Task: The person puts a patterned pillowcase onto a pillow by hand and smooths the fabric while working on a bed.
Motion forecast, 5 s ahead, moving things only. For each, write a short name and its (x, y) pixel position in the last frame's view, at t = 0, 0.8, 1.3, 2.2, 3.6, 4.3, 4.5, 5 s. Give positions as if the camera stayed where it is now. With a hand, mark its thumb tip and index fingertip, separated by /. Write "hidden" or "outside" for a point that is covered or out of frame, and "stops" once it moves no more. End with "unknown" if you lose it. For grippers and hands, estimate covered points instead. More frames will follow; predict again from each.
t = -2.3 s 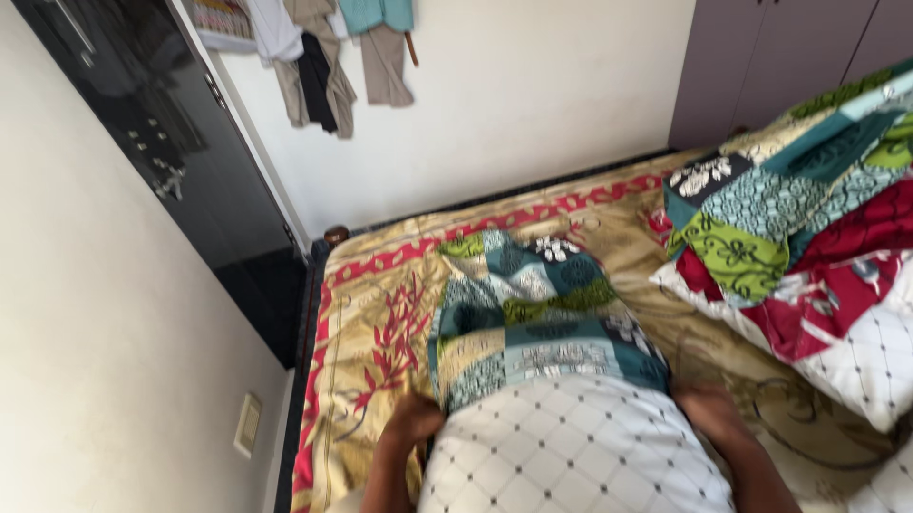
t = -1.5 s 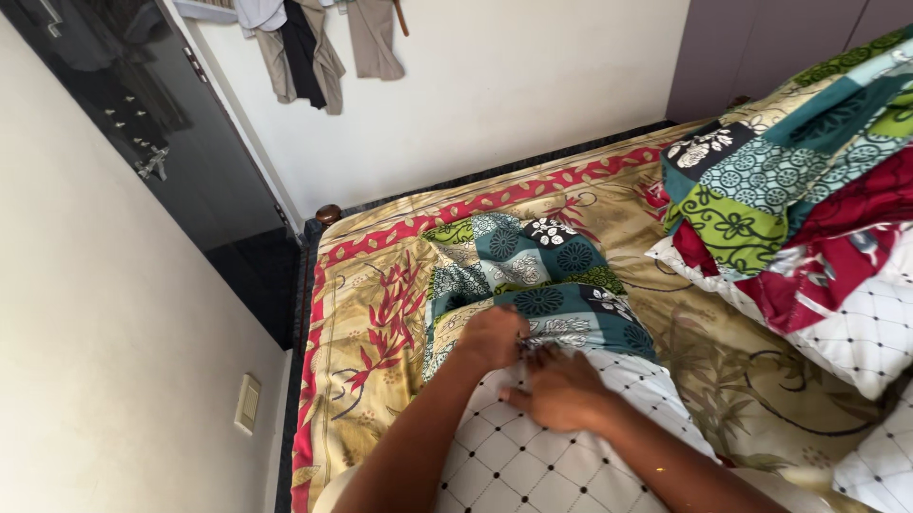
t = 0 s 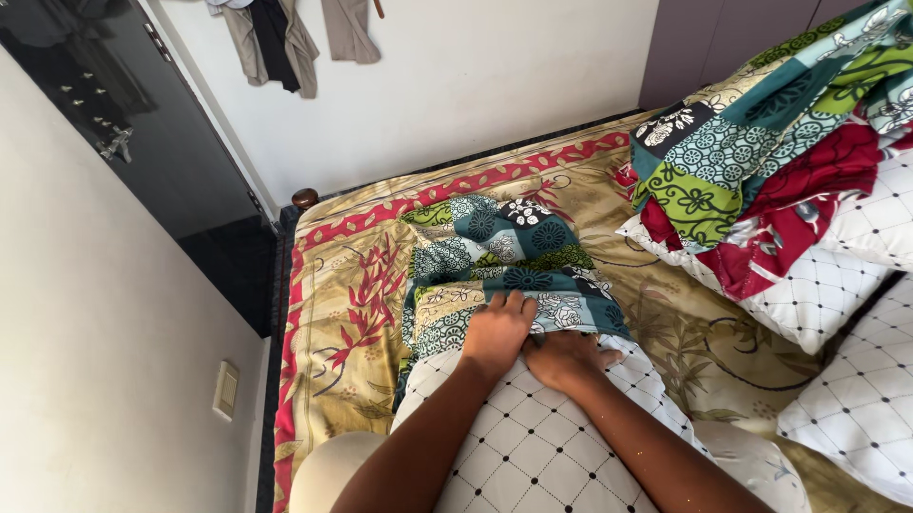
white pillow with black diamond pattern: (539, 420) (518, 383) (510, 388) (513, 388) (536, 401) stops
left hand: (517, 324)/(523, 310) (460, 338)/(460, 335) (426, 341)/(422, 336) (448, 339)/(445, 356) (505, 282)/(507, 280) (515, 294)/(519, 295) (514, 301)/(511, 305) (517, 309)/(513, 312)
right hand: (519, 340)/(552, 344) (523, 313)/(539, 308) (451, 348)/(455, 336) (454, 319)/(459, 313) (506, 338)/(503, 337) (530, 302)/(524, 291) (528, 305)/(523, 294) (532, 309)/(526, 304)

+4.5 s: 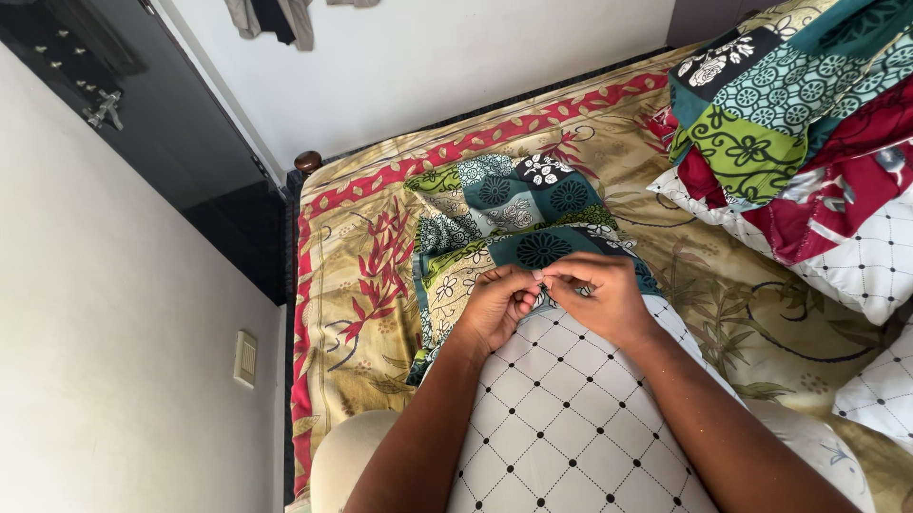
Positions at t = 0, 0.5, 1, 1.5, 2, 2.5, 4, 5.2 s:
left hand: (534, 276)/(531, 280) (538, 285)/(534, 288) (541, 290)/(541, 282) (540, 295)/(540, 287) (541, 294)/(542, 290) (541, 295)/(541, 291) (540, 285)/(542, 283) (673, 331)/(641, 295)
right hand: (551, 280)/(545, 268) (555, 284)/(548, 279) (551, 296)/(548, 285) (551, 299)/(549, 292) (552, 299)/(552, 295) (552, 300)/(549, 293) (550, 284)/(556, 281) (652, 300)/(651, 292)

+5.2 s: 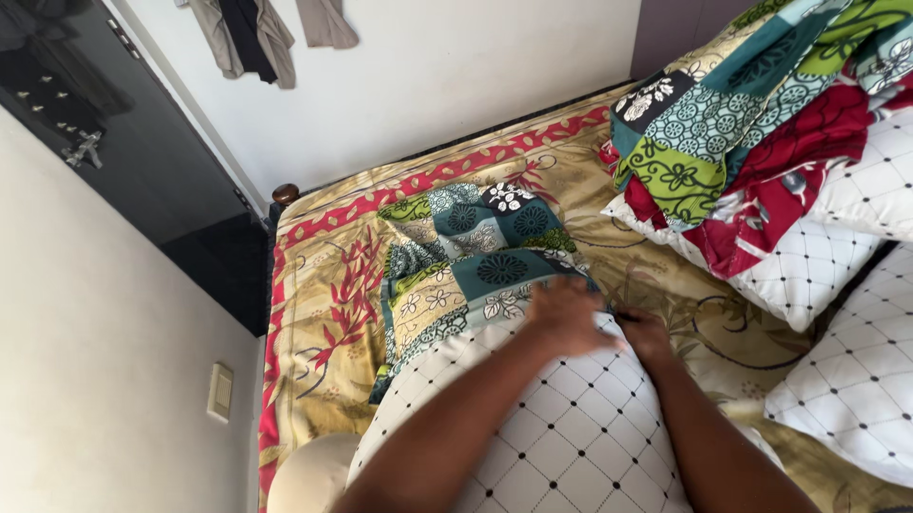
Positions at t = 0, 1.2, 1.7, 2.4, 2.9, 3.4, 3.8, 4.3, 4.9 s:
white pillow with black diamond pattern: (521, 406) (508, 397) (500, 408) (495, 406) (519, 405) (510, 400) (513, 395) (519, 403) (521, 394)
teal and green patchwork pillowcase: (475, 262) (474, 261) (466, 272) (474, 270) (478, 266) (490, 263) stops
left hand: (622, 346)/(596, 312) (577, 323)/(568, 317) (563, 322)/(562, 322) (593, 344)/(593, 335) (529, 316)/(527, 312) (407, 326)/(419, 335) (410, 334)/(412, 313) (410, 344)/(403, 340) (411, 346)/(410, 339)
right hand: (617, 316)/(617, 308) (604, 325)/(618, 327) (553, 359)/(546, 349) (506, 371)/(502, 363) (547, 324)/(551, 316) (472, 346)/(472, 331) (414, 333)/(434, 324) (417, 343)/(438, 334) (423, 306)/(427, 293)

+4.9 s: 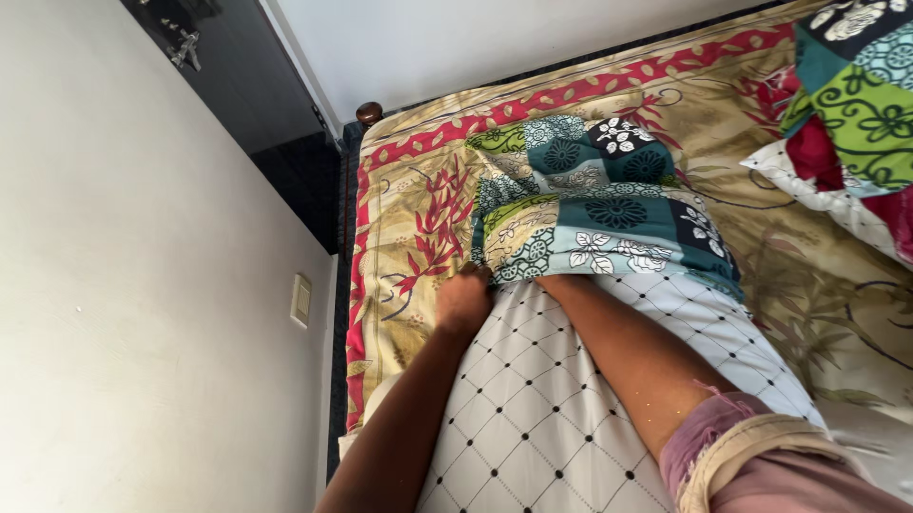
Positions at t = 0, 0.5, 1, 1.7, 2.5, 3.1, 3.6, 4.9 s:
white pillow with black diamond pattern: (606, 356) (600, 356) (596, 366) (607, 355) (584, 362) (582, 354) (601, 353) (607, 355)
left hand: (488, 290)/(487, 283) (503, 308)/(501, 301) (506, 317)/(504, 303) (745, 300)/(757, 290) (716, 325)/(692, 288) (669, 272)/(653, 250) (665, 270)/(685, 253) (607, 310)/(604, 318)
right hand: (504, 249)/(507, 236) (522, 228)/(526, 219) (525, 270)/(522, 259) (752, 281)/(743, 266) (727, 270)/(724, 259) (723, 277)/(728, 269) (709, 271)/(728, 283) (544, 257)/(557, 244)

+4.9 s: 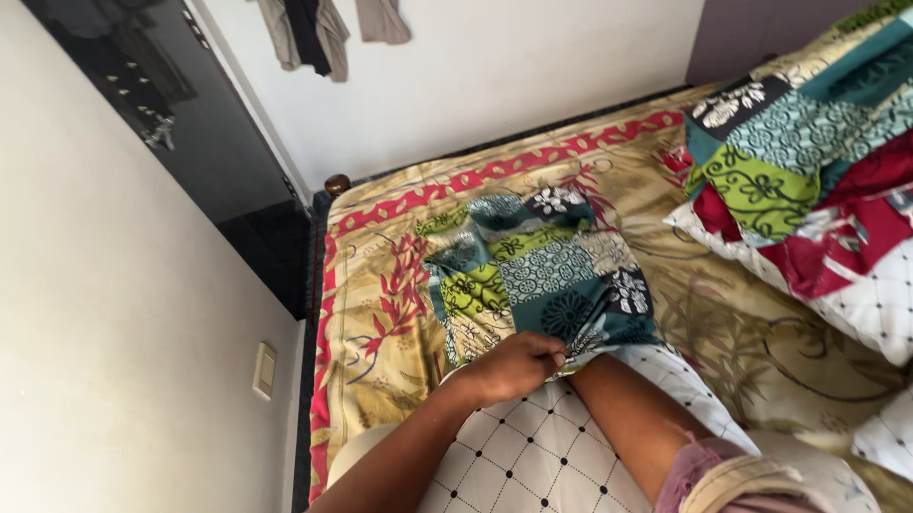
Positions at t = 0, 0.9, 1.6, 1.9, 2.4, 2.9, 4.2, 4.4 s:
white pillow with black diamond pattern: (571, 406) (582, 412) (572, 395) (571, 383) (579, 386) (592, 373) (576, 386) (566, 370)
teal and green patchwork pillowcase: (535, 278) (545, 277) (539, 270) (545, 267) (552, 278) (556, 273) (559, 274) (557, 261)
left hand: (556, 362)/(555, 370) (521, 321)/(515, 316) (453, 325)/(448, 340) (446, 317)/(463, 317) (462, 327)/(468, 340) (503, 353)/(510, 362) (467, 317)/(483, 333) (491, 316)/(498, 323)
right hand: (505, 314)/(517, 301) (511, 315)/(520, 303) (481, 348)/(488, 339) (466, 350)/(484, 345) (471, 337)/(483, 330) (541, 275)/(550, 272) (650, 307)/(654, 294) (637, 282)/(651, 271)

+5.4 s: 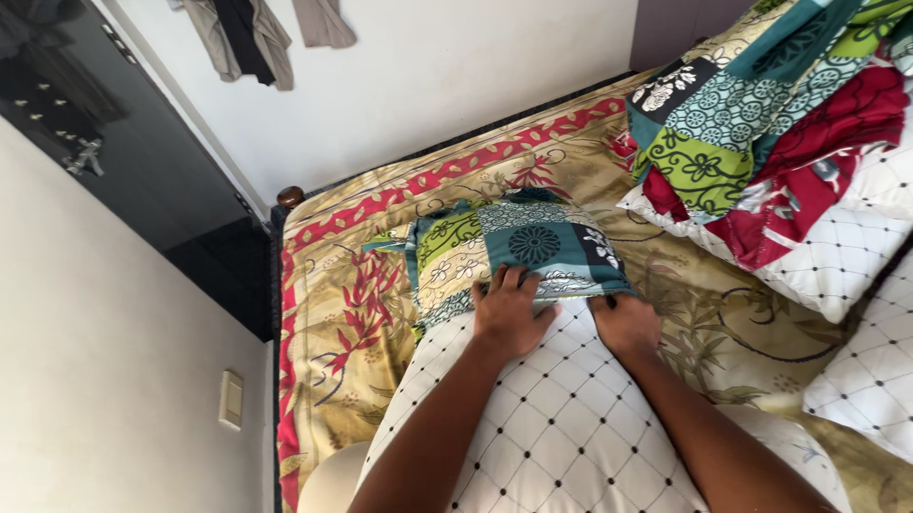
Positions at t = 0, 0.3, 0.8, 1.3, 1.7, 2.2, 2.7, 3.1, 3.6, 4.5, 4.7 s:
white pillow with black diamond pattern: (521, 363) (526, 363) (518, 365) (517, 369) (512, 372) (518, 375) (535, 361) (535, 363) (550, 383) (550, 369) (550, 367)
teal and green patchwork pillowcase: (509, 249) (511, 252) (504, 261) (502, 258) (498, 263) (507, 261) (515, 259) (516, 260) (517, 272) stops
left hand: (555, 312)/(536, 277) (544, 311)/(536, 281) (607, 349)/(601, 317) (591, 322)/(563, 308) (566, 319)/(541, 307) (545, 334)/(545, 319) (448, 304)/(443, 289) (439, 326)/(434, 324) (458, 386)/(458, 385) (446, 356)/(442, 345) (446, 351)/(441, 340)
right hand: (593, 297)/(610, 300) (625, 304)/(649, 301) (627, 299)/(621, 296) (619, 302)/(617, 299) (603, 320)/(605, 326) (609, 322)/(625, 330) (468, 367)/(472, 365) (447, 338)/(464, 301) (460, 312)/(470, 290) (491, 313)/(499, 292) (466, 332)/(473, 310)

